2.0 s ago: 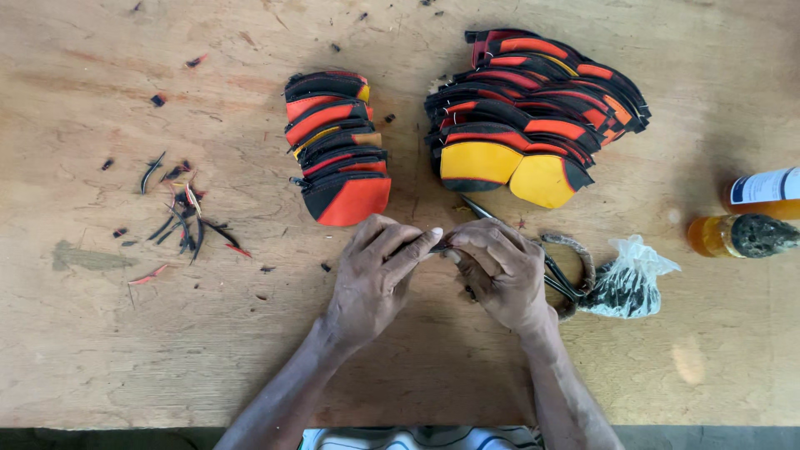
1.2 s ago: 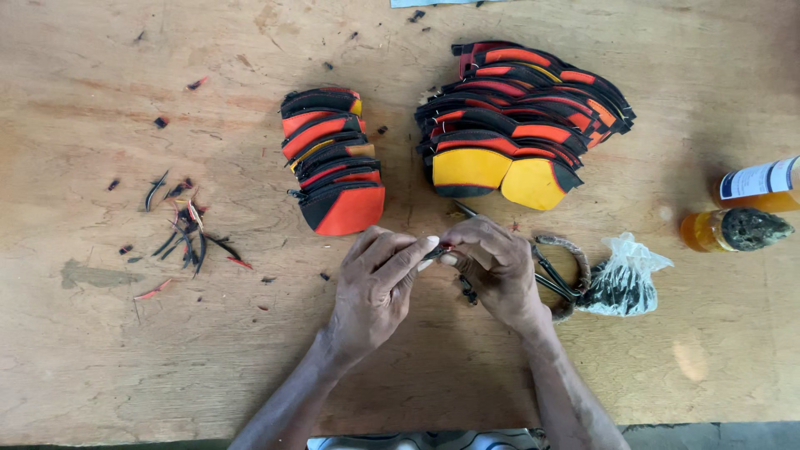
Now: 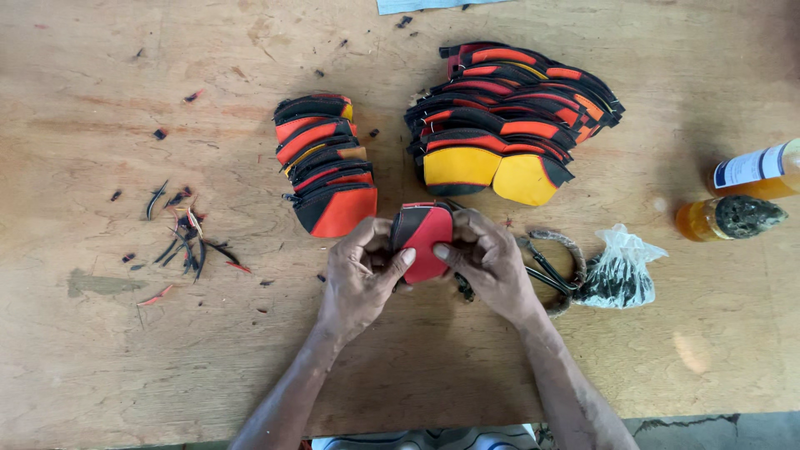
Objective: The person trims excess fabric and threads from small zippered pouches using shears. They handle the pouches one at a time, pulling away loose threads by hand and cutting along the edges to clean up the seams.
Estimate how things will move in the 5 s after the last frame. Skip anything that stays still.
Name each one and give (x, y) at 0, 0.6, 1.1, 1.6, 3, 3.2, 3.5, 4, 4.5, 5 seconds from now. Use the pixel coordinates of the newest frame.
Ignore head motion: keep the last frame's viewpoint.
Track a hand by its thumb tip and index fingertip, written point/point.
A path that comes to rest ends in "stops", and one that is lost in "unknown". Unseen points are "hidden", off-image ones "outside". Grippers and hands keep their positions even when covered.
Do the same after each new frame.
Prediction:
red and black zippered pouch: (422, 243) (414, 259) (416, 241) (417, 229) (407, 253) (401, 256) (409, 241) (402, 240) (401, 251) (400, 263)
large shears with wrapped handle: (534, 256) (534, 256) (534, 256) (534, 256) (534, 256) (534, 256) (534, 256) (511, 248) (519, 256) (479, 300)
left hand: (414, 252)/(407, 238) (400, 236)/(398, 223) (396, 237)/(395, 217) (405, 242)/(402, 229) (388, 225)/(387, 226) (392, 234)/(387, 225) (420, 258)/(398, 218) (416, 255)/(393, 215) (418, 254)/(405, 226) (413, 246)/(409, 233)
right hand: (436, 249)/(439, 228) (432, 263)/(437, 249) (434, 250)/(440, 246) (463, 224)/(443, 221) (430, 263)/(436, 256) (424, 263)/(430, 256) (452, 229)/(434, 234) (511, 264)/(515, 236) (548, 304)/(547, 259) (470, 335)/(470, 283)

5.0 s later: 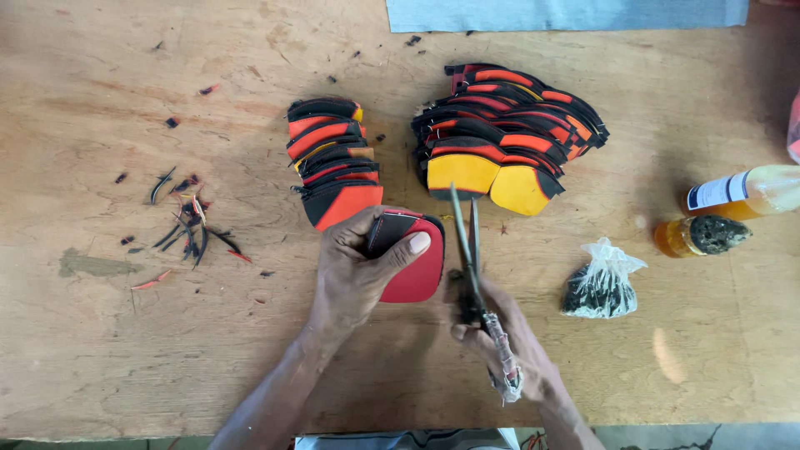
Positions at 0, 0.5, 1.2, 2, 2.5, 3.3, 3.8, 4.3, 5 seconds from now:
red and black zippered pouch: (409, 256) (417, 254) (417, 253) (417, 252) (423, 259) (414, 270) (412, 273) (412, 274) (411, 232)
large shears with wrapped handle: (478, 296) (466, 298) (466, 298) (474, 301) (470, 300) (474, 310) (470, 311) (469, 311) (498, 253)
left hand: (421, 240)/(418, 230) (428, 238)/(426, 230) (429, 238)/(428, 230) (434, 238)/(423, 240) (438, 246)/(435, 241) (439, 264)/(431, 258) (438, 272)/(436, 262) (441, 276)/(441, 263) (421, 244)/(408, 206)
right hand: (466, 334)/(465, 288) (448, 329)/(454, 311) (447, 327)/(458, 309) (460, 331)/(476, 322) (452, 331)/(462, 312) (464, 341)/(478, 327) (455, 343)/(470, 327) (460, 337)/(472, 328) (496, 274)/(512, 251)

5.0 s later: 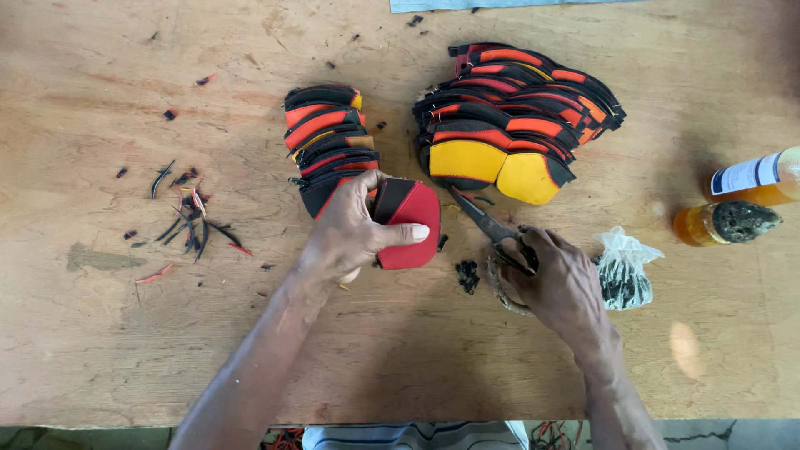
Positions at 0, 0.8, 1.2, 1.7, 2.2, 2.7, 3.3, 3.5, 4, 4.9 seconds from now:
red and black zippered pouch: (406, 222) (400, 207) (399, 209) (437, 234) (426, 230) (414, 250) (336, 206) stops
yellow and black zippered pouch: (534, 177) (534, 177) (534, 177) (534, 177) (534, 177) (534, 177) (505, 175) (517, 188) (451, 234) (447, 234)
large shears with wrapped handle: (505, 241) (500, 241) (497, 244) (499, 272) stops
left hand: (423, 233)/(410, 194) (425, 222)/(402, 193) (425, 214)/(413, 187) (449, 255)/(441, 225) (446, 244)/(432, 214) (425, 272)/(420, 225) (375, 240)/(411, 180) (427, 252)/(452, 212) (445, 237)/(447, 216) (434, 231)/(425, 240)
right hand: (503, 264)/(520, 239) (505, 267)/(520, 243) (509, 276)/(521, 253) (497, 226)/(498, 228) (481, 236)/(464, 230) (445, 257)/(441, 211) (493, 193)/(499, 154) (519, 194)/(532, 162) (453, 226)/(458, 208) (469, 228)/(472, 213)

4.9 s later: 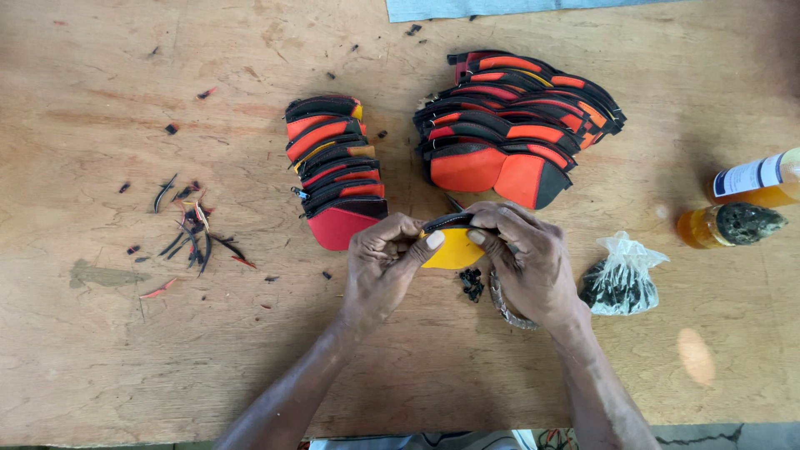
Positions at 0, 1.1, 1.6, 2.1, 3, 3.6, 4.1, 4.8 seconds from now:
yellow and black zippered pouch: (451, 244) (444, 224) (446, 226) (459, 223) (438, 260) hidden hidden (419, 280)
left hand: (437, 238)/(428, 247) (397, 214)/(394, 212) (400, 216)/(397, 216) (368, 198)/(414, 215) (457, 248)/(453, 224) (463, 255)/(462, 241) (453, 258)/(459, 238) (411, 282)/(412, 248)
right hand: (473, 234)/(475, 219) (480, 224)/(486, 235) (483, 221)/(497, 241) (495, 215)/(520, 221) (461, 255)/(496, 244) (459, 255)/(476, 223) (474, 246)/(474, 215) (464, 241)/(460, 231)

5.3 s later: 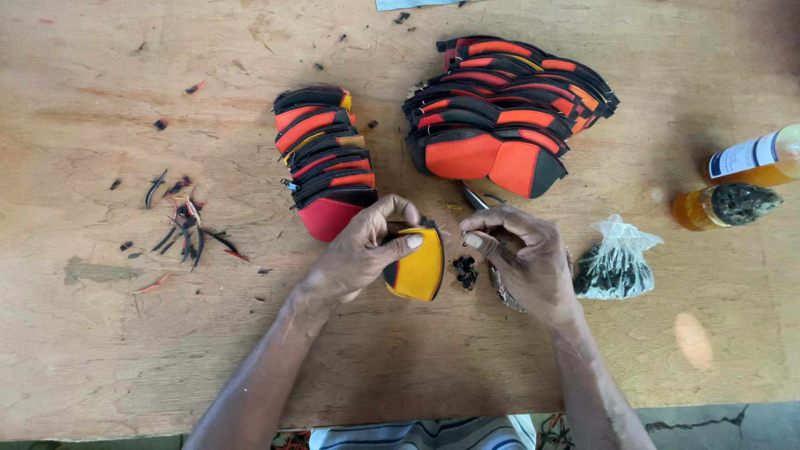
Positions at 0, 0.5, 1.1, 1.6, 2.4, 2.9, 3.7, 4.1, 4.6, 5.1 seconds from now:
yellow and black zippered pouch: (415, 261) (408, 267) (409, 272) (415, 273) (421, 264) (418, 267) (404, 268) (442, 276) (435, 269) (433, 269)
small black zipper slider: (464, 239) (458, 236) (445, 239) (445, 243) (425, 243) (433, 244) (397, 212) (438, 256) stops
left hand: (421, 240)/(415, 225) (423, 241)/(418, 215) (437, 250)/(412, 210) (444, 254)/(414, 223) (420, 251)/(400, 215) (433, 252)/(427, 239) (390, 218)/(385, 203) (432, 260)/(433, 243) (436, 261)/(441, 241) (436, 263)/(442, 244)
right hand: (468, 241)/(467, 227) (467, 243)/(463, 231) (456, 239)/(457, 215) (456, 241)/(465, 202) (477, 239)/(477, 223) (454, 253)/(445, 247) (476, 260)/(465, 256) (469, 269)/(463, 265) (449, 276)/(453, 271) (446, 277)/(451, 269)

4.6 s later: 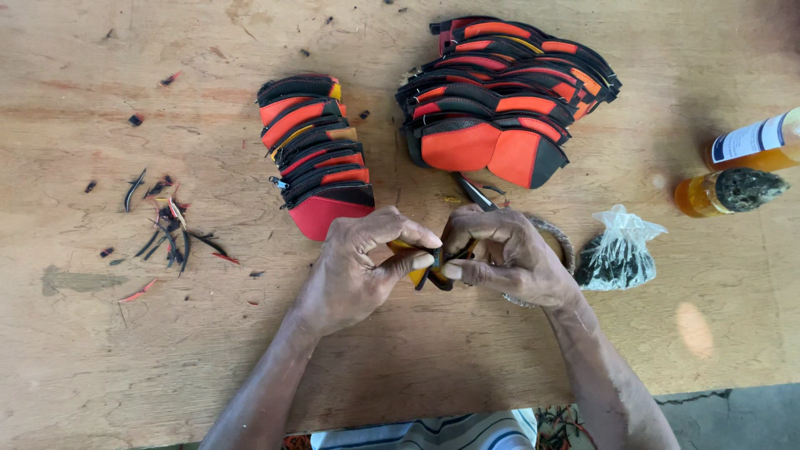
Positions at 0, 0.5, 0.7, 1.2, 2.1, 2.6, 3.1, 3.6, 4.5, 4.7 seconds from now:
yellow and black zippered pouch: (430, 267) (428, 267) (428, 267) (428, 267) (429, 263) (429, 262) (423, 263) (424, 264) (400, 238) (409, 265)
left hand: (430, 259)/(436, 238) (431, 260)/(437, 241) (430, 262)/(435, 243) (431, 259)/(436, 235) (430, 257)/(436, 234) (431, 246)/(434, 233) (432, 240)/(427, 240) (427, 232)/(423, 233) (419, 238)/(401, 187) (427, 233)/(413, 187)
right hand: (445, 275)/(449, 268) (442, 275)/(447, 266) (442, 276)/(447, 267) (445, 268)/(444, 263) (443, 261)/(442, 257) (437, 259)/(443, 250) (443, 267)/(442, 232) (441, 257)/(428, 240) (425, 265)/(431, 258) (433, 252)/(442, 244)

